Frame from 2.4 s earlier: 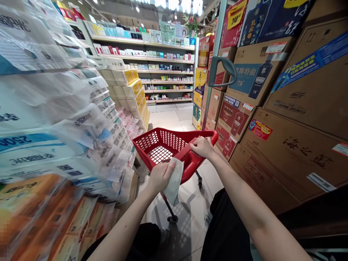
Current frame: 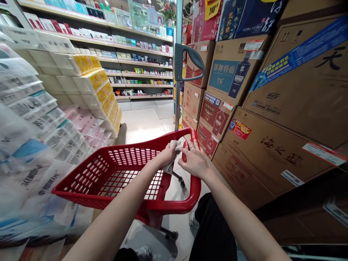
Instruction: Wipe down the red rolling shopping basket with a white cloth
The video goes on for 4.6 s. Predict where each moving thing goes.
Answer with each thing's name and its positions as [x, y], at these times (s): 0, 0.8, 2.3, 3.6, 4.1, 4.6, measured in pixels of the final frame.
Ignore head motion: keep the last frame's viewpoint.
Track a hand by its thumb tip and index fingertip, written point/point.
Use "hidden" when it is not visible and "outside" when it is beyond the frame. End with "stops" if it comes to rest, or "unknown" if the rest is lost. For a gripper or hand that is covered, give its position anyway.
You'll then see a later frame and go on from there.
red rolling shopping basket: [136, 174] [130, 181] [121, 183] [129, 181] [130, 180] [132, 178]
white cloth: [173, 153] [158, 202] [166, 200] [162, 186] [134, 192] [146, 192]
left hand: [179, 151]/[178, 142] [158, 199]/[165, 187] [161, 206]/[166, 190] [159, 191]/[167, 181] [132, 195]/[138, 188] [144, 197]/[149, 181]
right hand: [181, 160]/[180, 150] [181, 159]/[179, 150] [172, 169]/[171, 173] [175, 182]/[184, 183] [177, 181]/[185, 183] [180, 178]/[188, 180]

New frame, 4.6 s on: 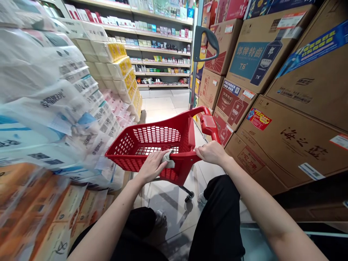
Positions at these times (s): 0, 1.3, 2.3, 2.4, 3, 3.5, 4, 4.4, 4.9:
white cloth: [168, 158] [169, 167] [163, 166] [164, 167] [156, 169] [172, 164] [160, 161] [170, 167] [173, 168]
left hand: [167, 161]/[171, 151] [168, 164]/[169, 160] [162, 165]/[163, 160] [162, 165]/[163, 161] [154, 168]/[158, 161] [170, 162]/[174, 154] [161, 170]/[163, 169] [171, 172]/[172, 171] [172, 173]/[174, 170]
right hand: [197, 149]/[203, 154] [200, 148]/[205, 151] [187, 152]/[191, 154] [186, 153]/[190, 155] [186, 153]/[191, 155] [186, 151]/[192, 153] [187, 151]/[192, 152] stops

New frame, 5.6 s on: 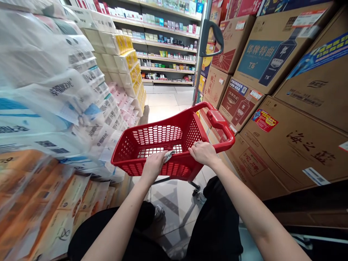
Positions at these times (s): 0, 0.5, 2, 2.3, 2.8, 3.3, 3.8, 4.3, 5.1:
red rolling shopping basket: [163, 144] [166, 143] [166, 142] [166, 142] [166, 142] [165, 142] [166, 141] [172, 139] [174, 143]
white cloth: [168, 156] [158, 158] [160, 160] [156, 161] [147, 162] [167, 157] [139, 164] [155, 167] [155, 172]
left hand: [168, 158]/[169, 152] [155, 161]/[157, 153] [159, 159]/[162, 154] [153, 161]/[158, 154] [144, 162]/[146, 155] [164, 156]/[167, 151] [135, 164]/[137, 159] [151, 167]/[153, 163] [153, 170]/[155, 165]
right hand: [191, 149]/[195, 151] [193, 147]/[197, 149] [187, 148]/[191, 149] [182, 151]/[186, 150] [182, 150]/[186, 149] [182, 148]/[186, 148] [183, 145]/[188, 145] [183, 146]/[187, 147] [186, 148]/[190, 149]

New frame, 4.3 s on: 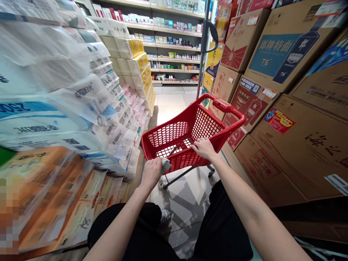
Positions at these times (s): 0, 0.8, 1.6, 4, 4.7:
white cloth: [164, 165] [165, 171] [160, 164] [175, 175] [169, 159]
left hand: [161, 165]/[163, 161] [163, 169]/[165, 164] [149, 163]/[152, 158] [172, 162]/[171, 164] [168, 159]/[168, 153]
right hand: [192, 146]/[196, 147] [195, 148]/[198, 150] [190, 148]/[192, 149] [185, 152]/[189, 152] [187, 152]/[190, 152]

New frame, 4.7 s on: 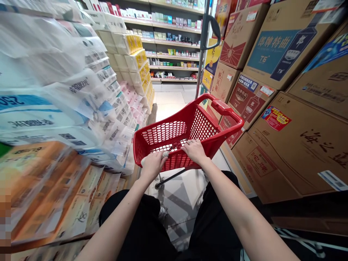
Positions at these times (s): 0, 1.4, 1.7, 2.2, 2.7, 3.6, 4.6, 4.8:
red rolling shopping basket: [176, 138] [179, 138] [179, 139] [183, 140] [185, 138] [182, 141] [177, 143] [176, 145]
white cloth: [164, 154] [152, 158] [147, 160] [158, 162] [160, 159] [152, 156] [151, 167] [156, 171]
left hand: [164, 154]/[163, 149] [157, 167]/[163, 157] [159, 165]/[163, 158] [159, 168]/[167, 164] [165, 168]/[171, 165] [159, 164]/[164, 161] [166, 172]/[171, 170] [170, 175]/[174, 176]
right hand: [182, 148]/[186, 148] [193, 143]/[195, 146] [183, 147]/[186, 149] [182, 150]/[186, 156] [188, 149]/[190, 155] [187, 151]/[189, 156] [190, 150]/[193, 155] [191, 151]/[192, 156]

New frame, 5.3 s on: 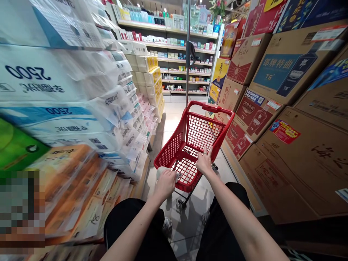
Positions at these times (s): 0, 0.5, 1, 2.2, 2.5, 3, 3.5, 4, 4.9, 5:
white cloth: [164, 173] [172, 180] [162, 175] [186, 168] [192, 167] [188, 171] [182, 173] [180, 178] [176, 179] [179, 180]
left hand: [176, 176]/[177, 180] [184, 188]/[190, 185] [174, 184]/[178, 180] [184, 160]/[188, 161] [183, 161]/[182, 154] [177, 166]/[177, 154] [179, 163]/[175, 151] [177, 162]/[172, 153] [169, 162]/[168, 154] [172, 162]/[169, 154]
right hand: [199, 161]/[198, 152] [204, 159]/[201, 157] [203, 156]/[200, 157] [185, 173]/[187, 169] [194, 163]/[193, 160] [193, 175]/[187, 170] [186, 176]/[183, 175] [180, 177]/[177, 175] [178, 181]/[176, 178] [185, 182]/[182, 181]

